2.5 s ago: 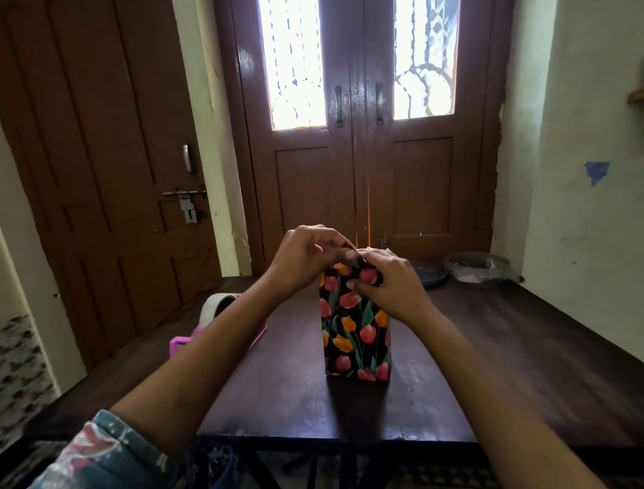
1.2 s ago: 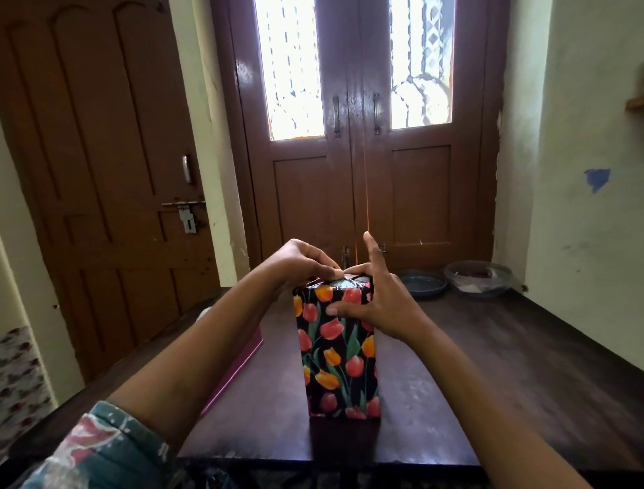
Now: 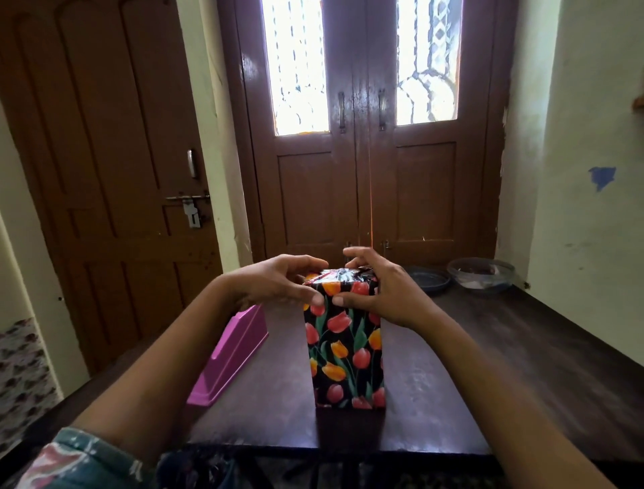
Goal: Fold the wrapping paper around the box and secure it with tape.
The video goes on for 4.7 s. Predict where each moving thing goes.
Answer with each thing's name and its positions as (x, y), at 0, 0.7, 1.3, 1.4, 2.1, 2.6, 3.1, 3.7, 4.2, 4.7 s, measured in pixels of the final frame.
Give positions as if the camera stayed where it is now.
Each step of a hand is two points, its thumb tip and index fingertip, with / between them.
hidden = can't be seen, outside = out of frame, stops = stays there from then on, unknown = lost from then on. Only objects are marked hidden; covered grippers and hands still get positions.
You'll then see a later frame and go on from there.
piece of clear tape: hidden hidden hidden hidden (183, 357) (191, 317) (352, 252) (348, 273) hidden hidden
left hand: (328, 297)/(331, 266) (255, 274)/(254, 270) (187, 308)/(195, 348) (180, 309)/(195, 336) (185, 361)/(179, 372) (190, 320)/(189, 333) (348, 248)/(336, 258) (349, 263)/(319, 262) (323, 255)/(321, 260) (334, 261)/(338, 261)
right hand: (333, 296)/(340, 252) (325, 297)/(337, 257) (326, 295)/(338, 257) (326, 294)/(339, 258) (329, 292)/(342, 255) (335, 279)/(336, 265) (334, 284)/(343, 260) (329, 283)/(352, 235) (336, 282)/(357, 242) (330, 277)/(344, 264)

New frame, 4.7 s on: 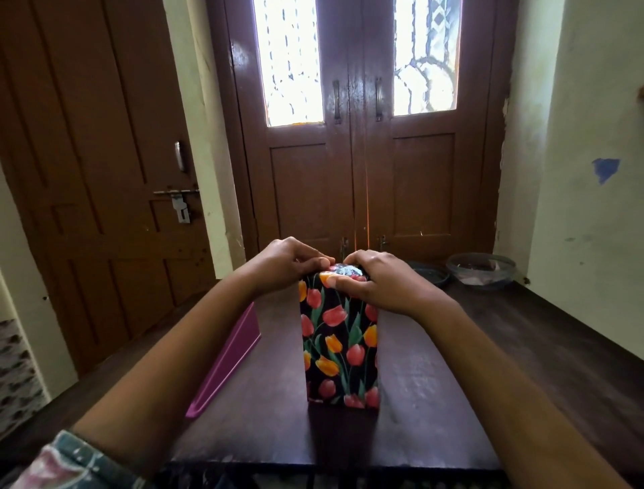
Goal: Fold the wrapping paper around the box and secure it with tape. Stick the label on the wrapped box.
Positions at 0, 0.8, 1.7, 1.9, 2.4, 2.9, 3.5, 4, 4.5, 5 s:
box wrapped in tulip paper: (339, 338) (345, 339) (357, 339) (355, 339) (382, 340) (356, 344) (344, 336) stops
clear plastic container of labels: (481, 269) (481, 269) (481, 269) (481, 269) (481, 269) (481, 269) (481, 269) (493, 265) (488, 270) (510, 307)
left hand: (330, 260)/(334, 259) (329, 315)/(333, 317) (348, 304)/(348, 294) (342, 314)/(350, 324) (379, 330)/(371, 310) (340, 335)/(342, 322) (374, 293)/(368, 276) (496, 283)/(489, 264) (499, 286)/(487, 270) (512, 328)/(515, 318)
right hand: (326, 277)/(341, 262) (357, 337)/(353, 312) (381, 337)/(370, 326) (365, 315)/(369, 315) (413, 328)/(399, 303) (366, 336)/(386, 318) (430, 309)/(439, 295) (522, 318)/(536, 300) (516, 324)/(528, 310) (548, 319)/(569, 308)

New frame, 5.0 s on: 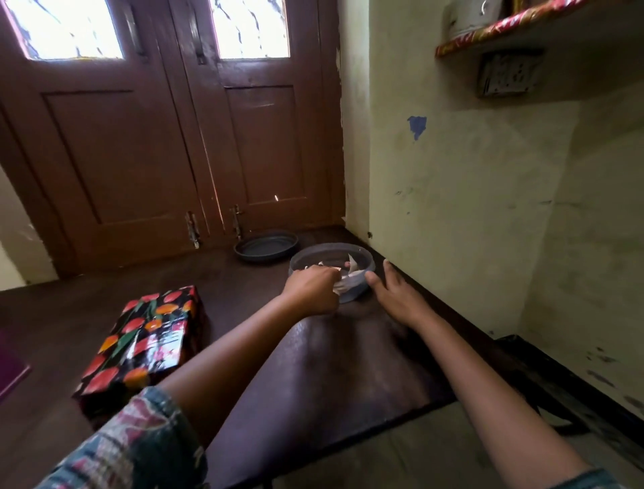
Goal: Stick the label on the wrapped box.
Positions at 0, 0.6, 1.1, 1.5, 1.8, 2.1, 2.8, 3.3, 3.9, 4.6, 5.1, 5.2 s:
clear plastic container of labels: (333, 270) (338, 294) (336, 294) (324, 303) stops
red-bordered white gift label: hidden (317, 294) (318, 284) (264, 320) (212, 417) (210, 423) (226, 395) (238, 386) (241, 386) (234, 377) (223, 394) (222, 395)
left hand: (333, 291)/(339, 280) (301, 278)/(307, 276) (308, 268)/(307, 261) (250, 303)/(256, 297) (199, 398)/(201, 390) (185, 402)/(175, 396) (230, 424)/(239, 403) (242, 385)/(245, 365) (239, 392)/(241, 376) (235, 388)/(244, 376) (224, 369)/(232, 372) (221, 368)/(231, 373)
right hand: (365, 275)/(385, 260) (358, 290)/(368, 272) (357, 291)/(366, 273) (325, 298)/(332, 286) (232, 383)/(244, 393) (245, 412)/(237, 397) (253, 393)/(250, 387) (247, 377)/(239, 378) (249, 367)/(237, 382) (242, 377)/(243, 375) (235, 383)/(235, 368) (235, 381)/(234, 368)

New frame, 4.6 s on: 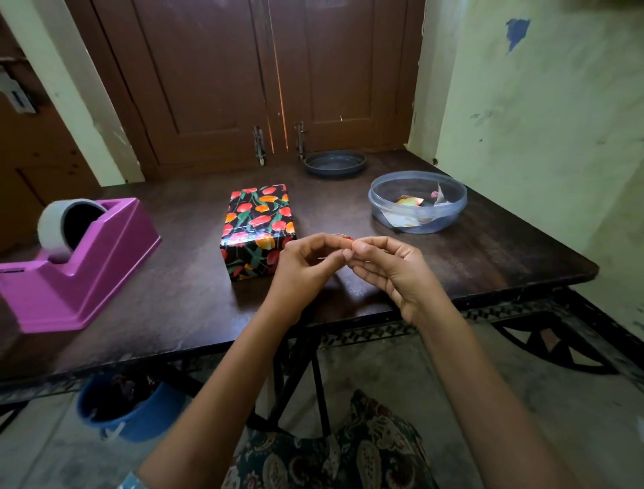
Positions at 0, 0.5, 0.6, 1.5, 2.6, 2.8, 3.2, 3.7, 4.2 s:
left hand: (348, 253)/(354, 246) (343, 235)/(350, 238) (340, 234)/(349, 238) (343, 236)/(350, 240) (345, 227)/(346, 215) (344, 230)/(344, 218) (351, 228)/(357, 219) (360, 243)/(355, 232) (362, 248)/(353, 234)
right hand: (353, 246)/(355, 244) (350, 248)/(353, 235) (350, 246)/(352, 234) (351, 244)/(350, 235) (362, 224)/(360, 223) (366, 224)/(361, 224) (366, 215)/(356, 223) (365, 223)/(362, 234) (364, 227)/(359, 235)

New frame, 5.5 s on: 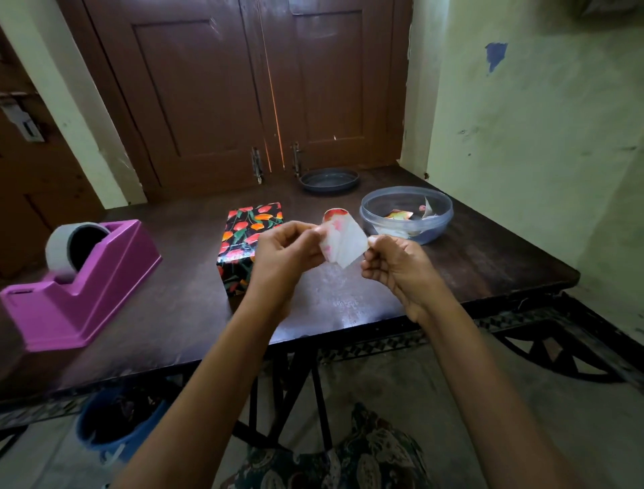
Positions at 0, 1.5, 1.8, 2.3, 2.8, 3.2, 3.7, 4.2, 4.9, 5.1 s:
box wrapped in tulip paper: (245, 243) (245, 243) (245, 243) (245, 243) (245, 243) (245, 243) (245, 243) (245, 243) (245, 243) (238, 231)
red-bordered white gift label: (333, 230) (288, 223) (280, 221) (283, 216) (269, 216) (249, 194) (250, 203) (252, 210) stops
white label backing paper: (350, 245) (327, 271) stops
left hand: (320, 231)/(327, 237) (296, 228)/(296, 226) (275, 225)/(282, 220) (278, 220)/(276, 213) (247, 215)/(246, 206) (229, 196)/(225, 193) (232, 206)/(230, 202) (233, 207)/(233, 205) (236, 213)/(225, 206) (236, 216)/(233, 220)
right hand: (365, 239)/(363, 247) (305, 211)/(292, 217) (301, 228)/(297, 212) (284, 208)/(290, 211) (292, 212)/(290, 208) (270, 193)/(271, 190) (270, 200)/(270, 197) (270, 204)/(269, 201) (273, 209)/(284, 198) (274, 212)/(282, 216)

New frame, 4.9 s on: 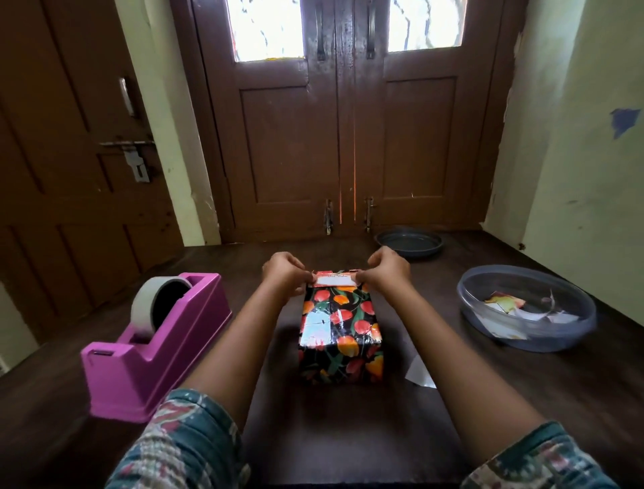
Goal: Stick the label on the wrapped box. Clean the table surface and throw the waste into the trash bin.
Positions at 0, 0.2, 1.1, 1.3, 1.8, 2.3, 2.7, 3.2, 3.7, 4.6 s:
clear plastic container of labels: (526, 308) (526, 308) (526, 308) (526, 308) (526, 308) (526, 308) (526, 308) (526, 308) (526, 308) (507, 299)
red-bordered white gift label: (335, 279) (336, 279) (337, 279) (335, 278) (337, 280) (337, 281) (337, 280) (337, 280) (355, 280) (355, 280)
left hand: (315, 276)/(305, 269) (314, 280)/(311, 284) (315, 271)/(306, 280) (317, 263)/(312, 281) (314, 284)/(311, 282) (317, 287)/(314, 287) (328, 257)/(312, 279) (311, 285)/(313, 282) (370, 257)/(376, 253) (419, 260)/(416, 246)
right hand: (354, 276)/(368, 265) (356, 280)/(363, 284) (360, 268)/(367, 274) (352, 258)/(371, 271) (363, 278)/(361, 283) (363, 288)/(361, 285) (345, 259)/(372, 271) (363, 283)/(362, 281) (452, 269)/(441, 265) (534, 288)/(549, 267)

